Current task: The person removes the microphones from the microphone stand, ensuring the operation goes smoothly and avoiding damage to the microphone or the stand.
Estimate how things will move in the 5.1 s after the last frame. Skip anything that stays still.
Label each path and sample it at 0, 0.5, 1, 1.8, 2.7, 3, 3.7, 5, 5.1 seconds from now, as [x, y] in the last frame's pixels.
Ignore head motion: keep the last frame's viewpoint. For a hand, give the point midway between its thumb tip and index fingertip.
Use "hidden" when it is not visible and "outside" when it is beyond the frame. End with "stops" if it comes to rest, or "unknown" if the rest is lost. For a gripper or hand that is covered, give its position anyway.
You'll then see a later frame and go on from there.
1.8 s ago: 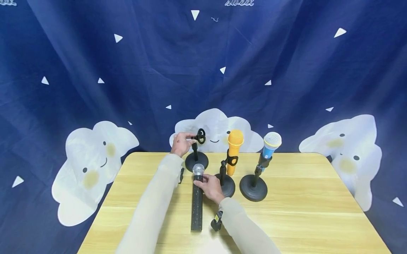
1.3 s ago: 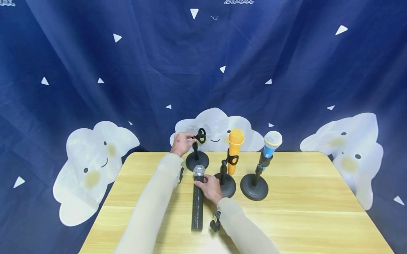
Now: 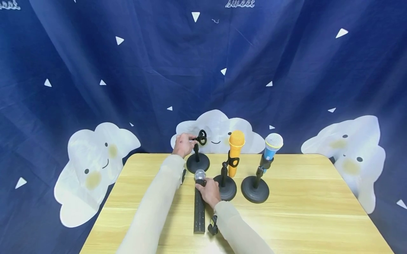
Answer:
left hand: [195, 138] [195, 138] [195, 139] [194, 138] [201, 153] [206, 157] [218, 162] [227, 164] [227, 164]
right hand: [197, 184] [197, 184] [198, 183] [201, 179] [206, 178] [211, 177] [238, 157] [234, 151] [233, 151]

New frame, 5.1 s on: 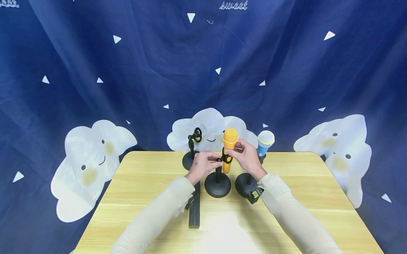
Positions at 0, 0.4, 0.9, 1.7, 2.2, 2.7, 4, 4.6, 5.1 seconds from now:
yellow microphone: [229, 150] [228, 150] [228, 148] [228, 146] [227, 145] [228, 144] [228, 142] stops
black microphone stand with round base: [218, 174] [217, 173] [217, 171] [216, 169] [215, 166] [215, 165] [215, 164] stops
left hand: [221, 161] [220, 160] [220, 157] [219, 155] [218, 153] [218, 152] [218, 151] stops
right hand: [227, 148] [226, 148] [226, 146] [225, 144] [225, 143] [226, 141] [225, 140] [225, 138] [225, 136]

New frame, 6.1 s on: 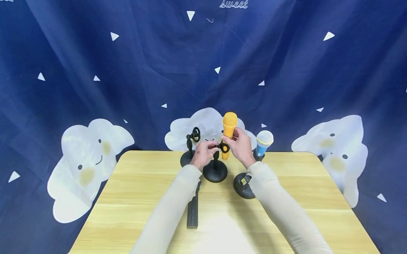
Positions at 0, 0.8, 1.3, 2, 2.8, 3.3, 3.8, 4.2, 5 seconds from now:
yellow microphone: [228, 135] [228, 132] [228, 129] [229, 121] [230, 116] [232, 113] [235, 108] [233, 117] [229, 142]
left hand: [218, 147] [218, 146] [218, 145] [218, 145] [219, 144] [219, 143] [219, 141] [219, 140] [218, 138]
right hand: [225, 134] [225, 131] [225, 127] [226, 119] [227, 115] [229, 110] [231, 105] [231, 115] [226, 140]

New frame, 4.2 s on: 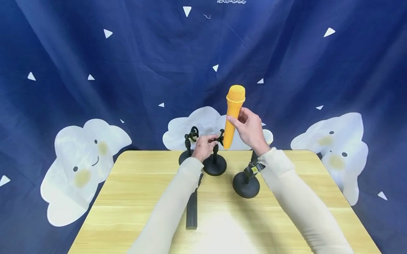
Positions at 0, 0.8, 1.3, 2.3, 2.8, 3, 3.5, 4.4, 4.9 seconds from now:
yellow microphone: [232, 116] [228, 142] [226, 150] [226, 173] [224, 182] [223, 183] [223, 188] [221, 196] [219, 197]
right hand: [229, 114] [225, 140] [223, 149] [224, 166] [222, 173] [221, 174] [220, 178] [218, 186] [216, 188]

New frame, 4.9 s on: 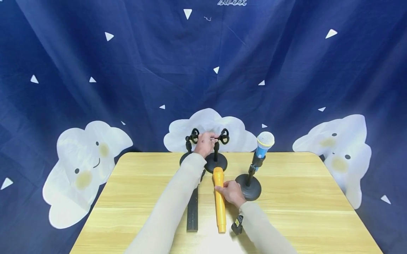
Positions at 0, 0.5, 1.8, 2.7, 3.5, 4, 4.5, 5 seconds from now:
yellow microphone: [220, 200] [219, 201] [219, 214] stops
left hand: [217, 137] [217, 137] [220, 148] [228, 155] [238, 158] [250, 165] [255, 170] [254, 168]
right hand: [217, 191] [216, 193] [227, 182] [233, 177] [253, 168] [267, 155] [261, 153] [260, 152]

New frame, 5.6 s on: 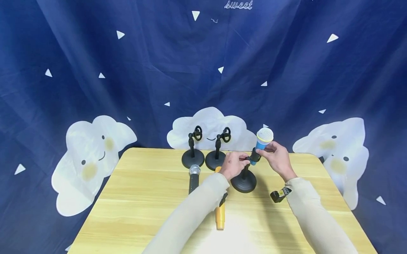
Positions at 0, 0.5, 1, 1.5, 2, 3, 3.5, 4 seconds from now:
blue microphone with white head: [260, 147] [259, 143] [259, 140] [260, 137] [260, 134] [262, 129] [263, 126] [267, 122]
black microphone stand with round base: [245, 171] [244, 168] [244, 165] [243, 162] [243, 159] [244, 153] stops
left hand: [250, 160] [247, 154] [246, 152] [246, 149] [245, 147] [245, 142] stops
right hand: [260, 149] [259, 146] [259, 141] [260, 138] [260, 135] [262, 129] [263, 127] [266, 125]

